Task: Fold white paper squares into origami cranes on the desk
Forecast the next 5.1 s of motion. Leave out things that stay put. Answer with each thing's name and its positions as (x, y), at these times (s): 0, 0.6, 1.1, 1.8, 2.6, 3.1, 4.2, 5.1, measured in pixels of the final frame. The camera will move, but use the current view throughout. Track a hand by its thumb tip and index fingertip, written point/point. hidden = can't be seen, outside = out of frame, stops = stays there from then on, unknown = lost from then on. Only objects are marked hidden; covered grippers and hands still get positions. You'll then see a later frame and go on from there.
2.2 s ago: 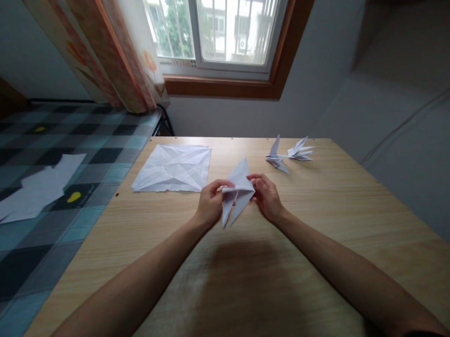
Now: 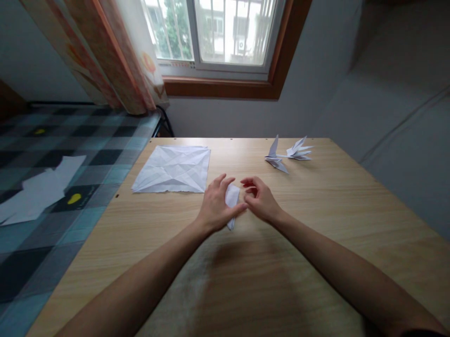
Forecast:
creased white origami paper: (232, 199) (237, 190) (237, 194) (229, 187) (237, 183) (236, 182) (248, 197) (252, 185)
left hand: (244, 204)/(235, 181) (239, 197)/(225, 173) (224, 191)/(225, 187) (223, 191)/(221, 172) (234, 198)/(220, 167) (227, 191)/(213, 166) (244, 225)/(246, 196) (229, 190)/(228, 194)
right hand: (246, 197)/(241, 185) (245, 184)/(246, 189) (250, 181)/(249, 179) (232, 214)/(247, 176) (253, 183)/(266, 169) (262, 182)/(268, 166) (248, 204)/(244, 181) (277, 180)/(269, 175)

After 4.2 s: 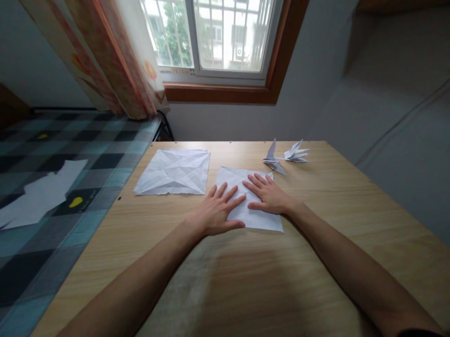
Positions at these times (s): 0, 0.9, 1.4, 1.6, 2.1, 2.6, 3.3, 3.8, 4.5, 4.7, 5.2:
creased white origami paper: (247, 198) (250, 187) (191, 175) (177, 172) stops
white paper crane: (272, 161) (272, 161) (272, 161) (272, 161) (272, 161) (273, 159) (242, 185) (246, 181) (247, 181) (246, 180) (243, 179)
left hand: (243, 227)/(245, 198) (229, 192)/(228, 196) unknown
right hand: (248, 205)/(243, 183) (275, 182)/(268, 178) (272, 185)/(269, 179) (271, 186)/(269, 179) (272, 183)/(274, 175) (262, 174)/(265, 165) (249, 192)/(244, 196) (248, 187)/(253, 180) (241, 198)/(247, 193) (243, 196)/(248, 192) (249, 187)/(253, 182)

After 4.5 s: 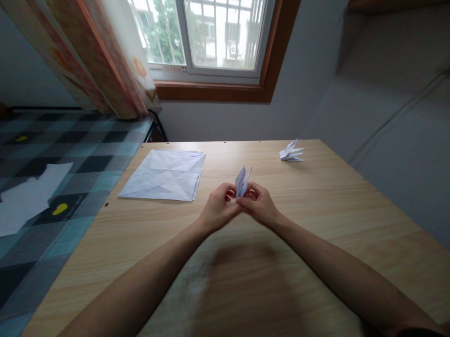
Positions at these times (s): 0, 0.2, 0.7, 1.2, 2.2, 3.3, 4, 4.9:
white paper crane: (242, 184) (241, 183) (237, 182) (239, 192) (235, 190) (238, 198) (240, 202) (245, 207)
left hand: (245, 203)/(241, 195) (245, 204)/(238, 195) (236, 195)/(228, 188) (236, 196)/(232, 194) (238, 191)/(236, 195) (239, 198)/(237, 192) (236, 194)/(236, 187) (236, 197)/(240, 200)
right hand: (236, 201)/(242, 195) (238, 199)/(243, 194) (244, 189)/(248, 184) (240, 196)/(242, 194) (236, 200)/(240, 193) (240, 193)/(238, 194) (242, 194)/(235, 196) (245, 193)/(241, 198)

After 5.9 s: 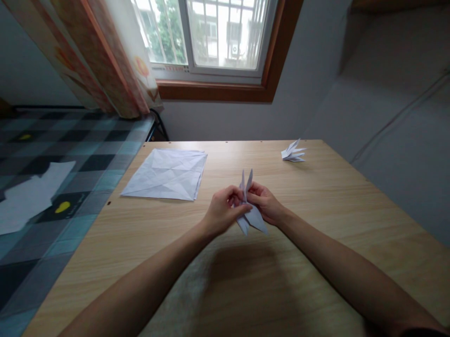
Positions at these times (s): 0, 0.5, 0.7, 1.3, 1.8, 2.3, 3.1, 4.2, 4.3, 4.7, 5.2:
white paper crane: (248, 204) (246, 202) (244, 201) (239, 199) (238, 195) (237, 194) (236, 198) (236, 201) (237, 200) (241, 197) (242, 193)
left hand: (251, 206)/(243, 203) (247, 199)/(239, 203) (242, 192)/(235, 200) (239, 190)/(226, 188) (235, 188)/(230, 177) (239, 198)/(239, 187) (237, 198)/(239, 193) (238, 200)/(237, 188) (235, 198)/(234, 185) (237, 192)/(232, 182) (230, 183)/(226, 179)
right hand: (245, 195)/(244, 193) (246, 193)/(247, 191) (248, 190)/(249, 188) (247, 188)/(248, 185) (243, 193)/(246, 191) (243, 195)/(239, 187) (242, 194)/(239, 193) (236, 197)/(244, 201) (240, 192)/(247, 197) (244, 189)/(251, 187) (249, 185)/(251, 183)

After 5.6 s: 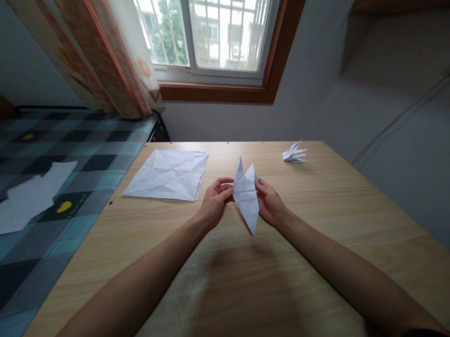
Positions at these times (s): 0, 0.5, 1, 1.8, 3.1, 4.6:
left hand: (237, 189)/(233, 183) (234, 188)/(228, 184) (230, 186)/(224, 184) (241, 192)/(230, 185) (233, 193)/(228, 174) (233, 201)/(237, 188)
right hand: (253, 181)/(252, 182) (260, 178)/(250, 186) (250, 185)/(255, 190) (247, 192)/(252, 190) (242, 201)/(248, 189) (250, 197)/(244, 185)

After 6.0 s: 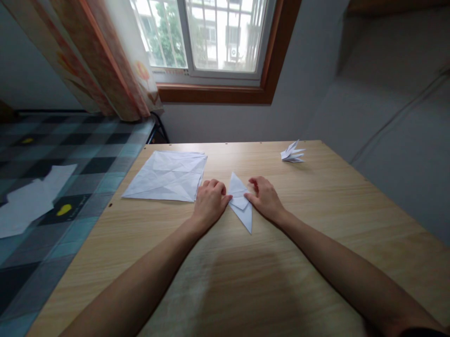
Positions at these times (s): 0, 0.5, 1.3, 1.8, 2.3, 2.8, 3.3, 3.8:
white paper crane: (240, 199) (242, 200) (237, 195) (234, 189) (242, 191) (230, 186) (236, 190) (238, 189)
left hand: (229, 195)/(226, 196) (241, 208)/(239, 199) (227, 185)/(228, 189) (224, 183)/(218, 170) (244, 203)/(244, 184) (224, 178)/(225, 180) (226, 183)/(228, 185) (227, 184)/(228, 194)
right hand: (248, 193)/(247, 188) (253, 198)/(242, 192) (240, 203)/(238, 196) (241, 197)/(243, 205) (251, 201)/(249, 213) (245, 195)/(249, 210) (245, 191)/(247, 184) (252, 184)/(255, 179)

